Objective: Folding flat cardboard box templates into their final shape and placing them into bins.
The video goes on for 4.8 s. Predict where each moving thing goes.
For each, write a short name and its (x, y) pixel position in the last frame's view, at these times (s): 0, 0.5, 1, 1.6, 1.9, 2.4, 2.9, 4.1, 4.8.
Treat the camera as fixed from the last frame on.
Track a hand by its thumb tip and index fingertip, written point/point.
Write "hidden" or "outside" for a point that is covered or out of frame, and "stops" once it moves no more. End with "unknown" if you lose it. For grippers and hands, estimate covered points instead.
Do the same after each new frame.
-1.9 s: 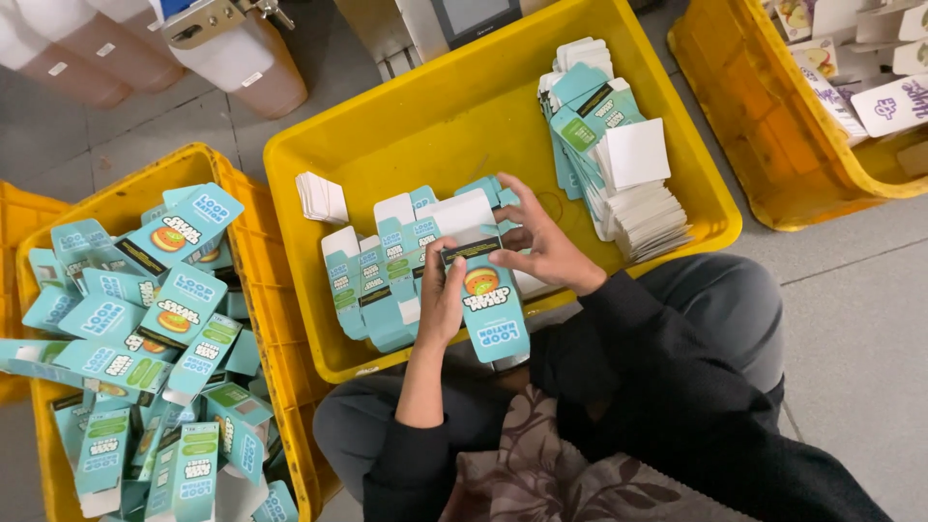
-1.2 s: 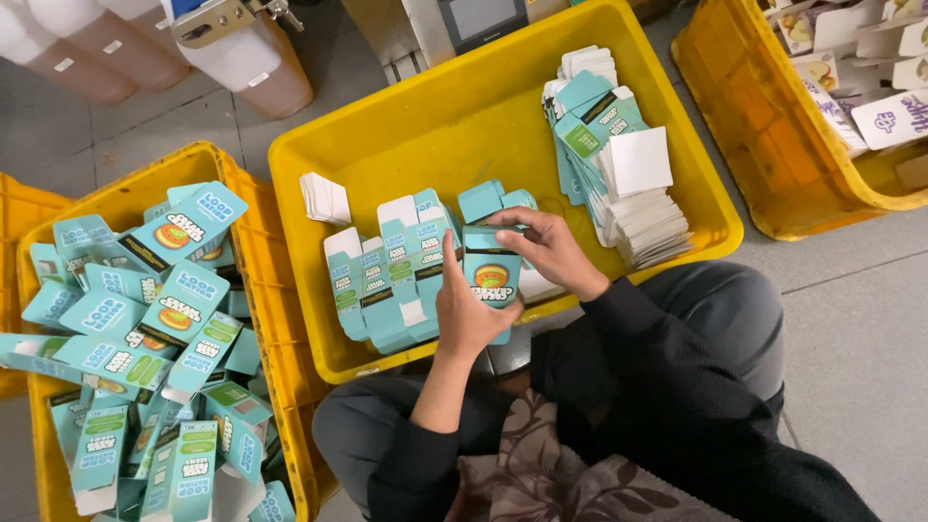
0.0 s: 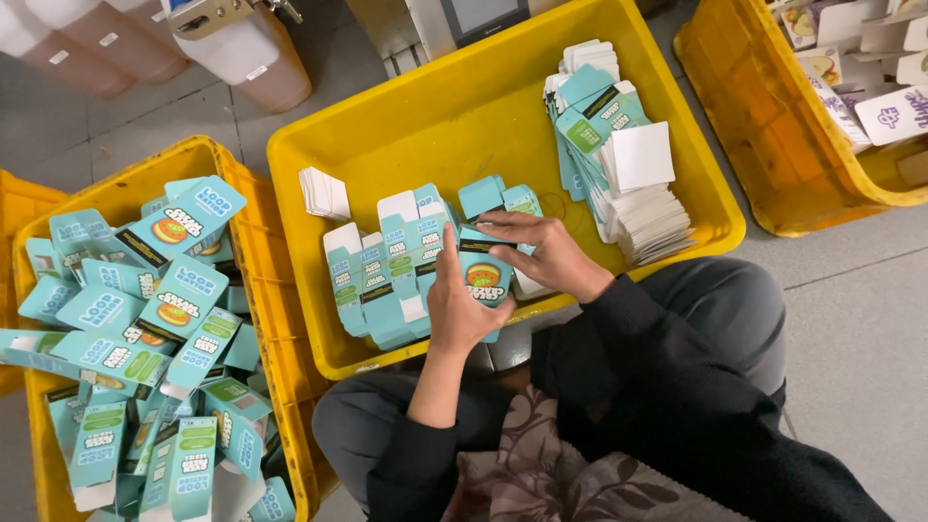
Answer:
teal cream cracker box: (484, 273) (493, 272) (426, 240) (427, 244) (427, 243) (420, 240) stops
white cardboard insert: (642, 155) (642, 155) (628, 154) (634, 152) (637, 149) (548, 198) (504, 235) (506, 229) (512, 226)
left hand: (508, 296)/(446, 223) (522, 292)/(454, 220) (395, 234)/(428, 232) (398, 231)/(431, 234) (399, 231)/(430, 234) (392, 230)/(422, 230) stops
right hand: (495, 249)/(478, 228) (486, 253)/(463, 229) (643, 168)/(629, 130) (638, 156)/(638, 120) (652, 131)/(652, 122) (558, 184)/(556, 167) (512, 216)/(507, 218) (531, 237)/(514, 221) (527, 222)/(522, 202)

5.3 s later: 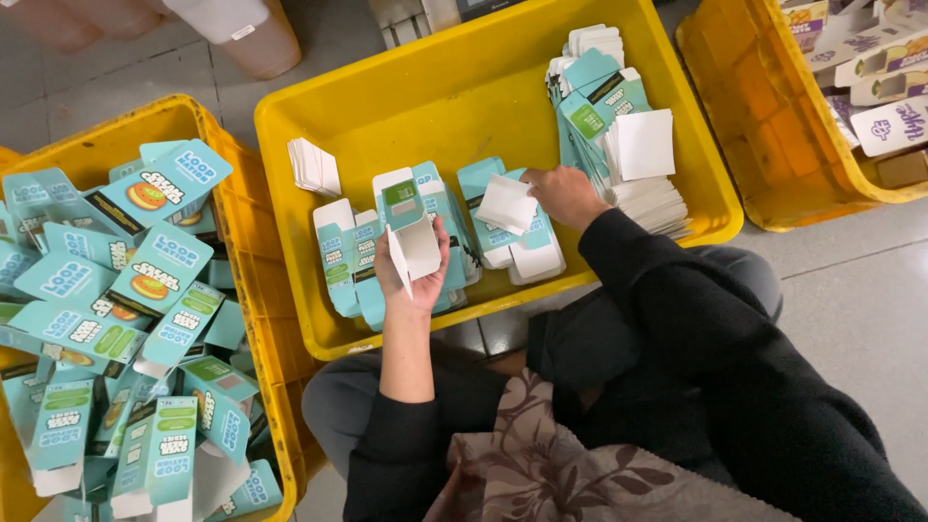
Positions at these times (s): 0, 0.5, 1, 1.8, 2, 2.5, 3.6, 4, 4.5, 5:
teal cream cracker box: (410, 232) (412, 233) (407, 230) (402, 222) (398, 226) (412, 226) (452, 235) stops
white cardboard insert: (508, 204) (487, 209) (464, 228) (472, 256) (465, 262) (506, 182) (459, 252) (451, 254) (452, 261) (459, 265)
left hand: (386, 218)/(427, 214) (405, 225)/(436, 224) (396, 229)/(424, 228) (373, 235)/(401, 236) (367, 234)/(380, 240) (378, 224)/(404, 229) (417, 221)/(449, 233) (416, 225)/(449, 230) (419, 224)/(446, 237) (418, 220)/(452, 233)
right hand: (531, 190)/(527, 182) (511, 196)/(502, 182) (484, 258)/(456, 227) (480, 274)/(469, 236) (470, 291)/(455, 237) (512, 211)/(509, 182) (477, 250)/(460, 243) (473, 253)/(441, 230) (466, 250)/(457, 234) (470, 250)/(455, 249)

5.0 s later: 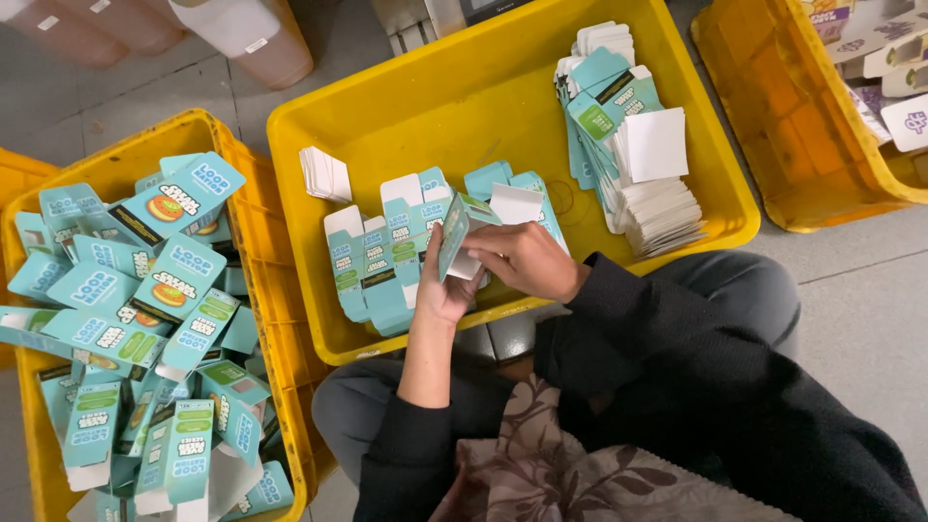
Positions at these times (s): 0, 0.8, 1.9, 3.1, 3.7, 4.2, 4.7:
teal cream cracker box: (461, 232) (107, 458) (104, 372) stops
teal cream cracker box: (505, 191) (505, 191) (505, 191) (503, 220) (444, 262) (427, 264) (446, 260)
white cardboard insert: (465, 262) hidden (107, 364) stops
white cardboard insert: (516, 204) (516, 204) (506, 221) (644, 150) stops
left hand: (426, 218)/(461, 231) (95, 504)/(100, 462) (415, 237)/(405, 225) (423, 245)/(417, 234) (436, 266)/(473, 256) (472, 250)/(414, 233) (476, 264)/(444, 232)
right hand: (474, 247)/(460, 247) (551, 220)/(552, 197) (524, 203)/(523, 194) (519, 228)/(549, 196) (491, 248)/(495, 243) (467, 284)/(456, 226) (508, 256)/(471, 207)

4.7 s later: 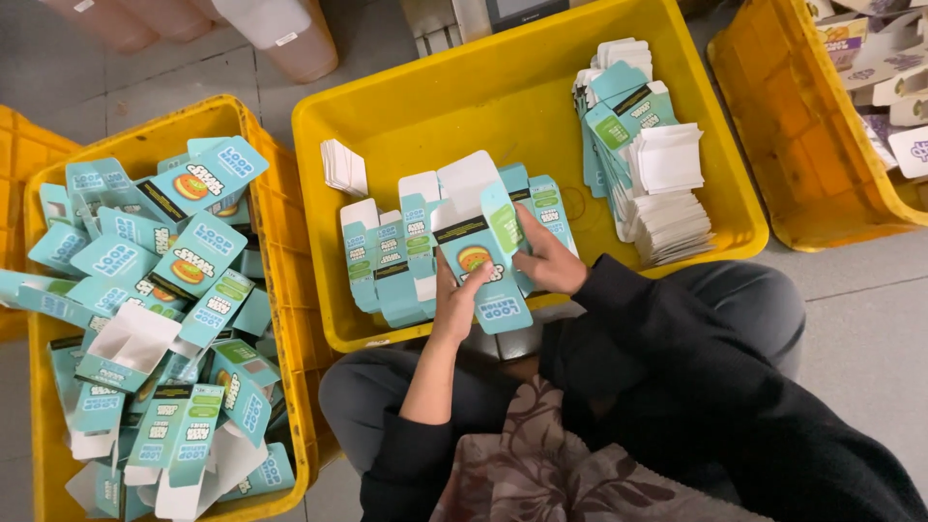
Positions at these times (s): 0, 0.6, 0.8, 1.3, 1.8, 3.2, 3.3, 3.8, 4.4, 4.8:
teal cream cracker box: (480, 249) (491, 266) (495, 276) (498, 291) (493, 270) (499, 275) (499, 277) (443, 255) stops
white cardboard insert: (668, 158) (668, 158) (668, 158) (668, 158) (668, 158) (668, 158) (668, 158) (668, 158) (670, 151) (685, 140)
left hand: (496, 262)/(465, 230) (516, 271)/(448, 223) (520, 285)/(470, 240) (501, 270)/(476, 250) (528, 284)/(459, 225) (532, 290)/(467, 227) (530, 287)/(462, 226) (415, 242)/(438, 227) (415, 231)/(436, 226) (416, 228)/(445, 226)
right hand: (527, 257)/(494, 207) (500, 244)/(487, 200) (503, 248)/(489, 235) (502, 248)/(507, 257) (508, 230)/(498, 222) (499, 257)/(477, 235) (495, 260)/(473, 232) (666, 143)/(655, 123) (678, 140)/(683, 140) (693, 120)/(691, 119)

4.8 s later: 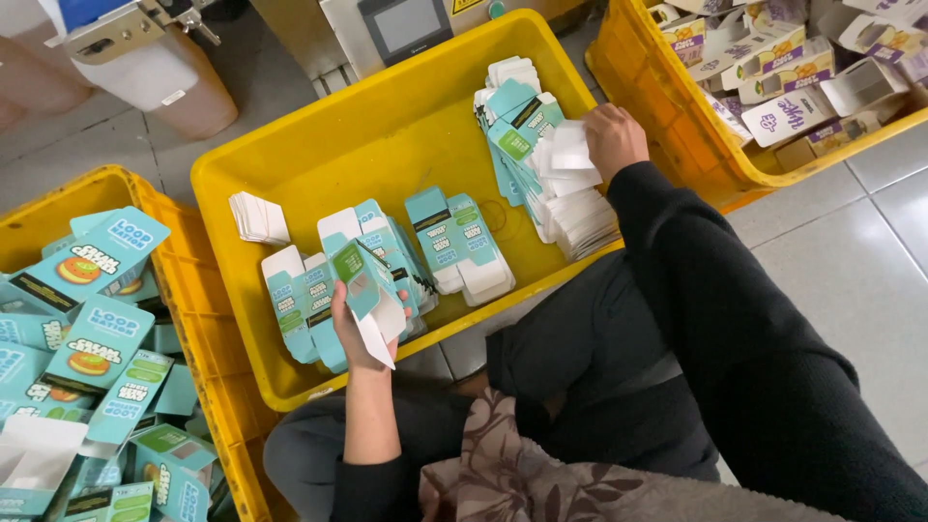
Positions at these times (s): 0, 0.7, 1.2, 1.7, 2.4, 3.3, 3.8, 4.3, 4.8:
teal cream cracker box: (368, 296) (367, 291) (373, 295) (382, 295) (378, 296) (315, 339) outside outside outside
white cardboard insert: (574, 148) (445, 239) (451, 222) (345, 323) hidden hidden hidden hidden hidden
left hand: (333, 272)/(367, 263) (329, 272)/(367, 263) (319, 280)/(379, 271) (345, 285)/(378, 282) (344, 282)/(379, 277) (245, 347)/(254, 334) outside outside (578, 375)/(620, 337)
right hand: (583, 126)/(581, 126) (470, 230)/(473, 239) (472, 237)/(460, 201) (397, 294)/(378, 305) (361, 311)/(371, 321) (452, 288)/(425, 284) (520, 311)/(505, 298) (589, 360)/(574, 345) (414, 297)/(410, 301)

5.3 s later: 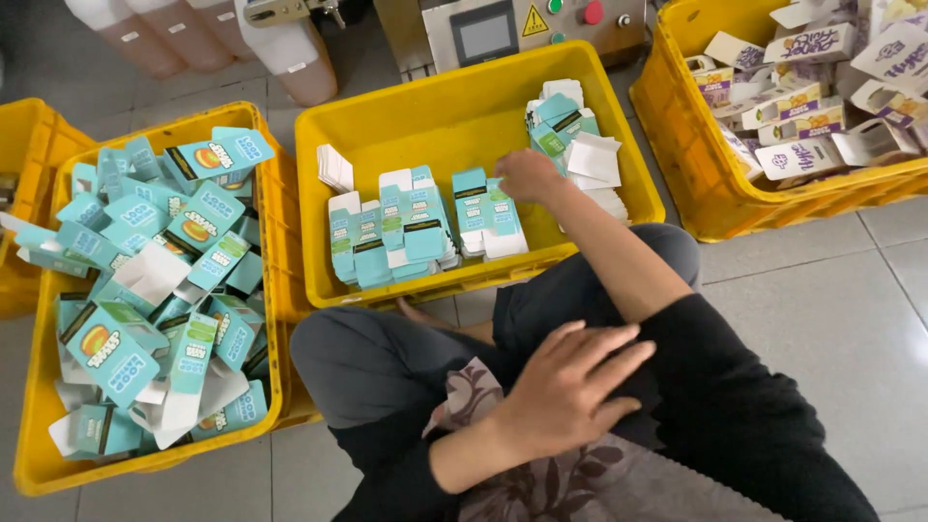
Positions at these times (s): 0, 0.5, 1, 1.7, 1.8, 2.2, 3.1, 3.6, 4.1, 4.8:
teal cream cracker box: (487, 212) (487, 212) (487, 212) (492, 216) (493, 202) (455, 214) (474, 232) (477, 252) (472, 250) (468, 228)
right hand: (501, 178)/(499, 176) (538, 205)/(529, 198) (515, 221)/(523, 215) (510, 219)/(518, 219) (513, 207)/(520, 205) (475, 244)/(470, 227) (497, 222)/(495, 198) (494, 234)/(494, 235) (490, 233)/(492, 234) (483, 231)/(486, 214)

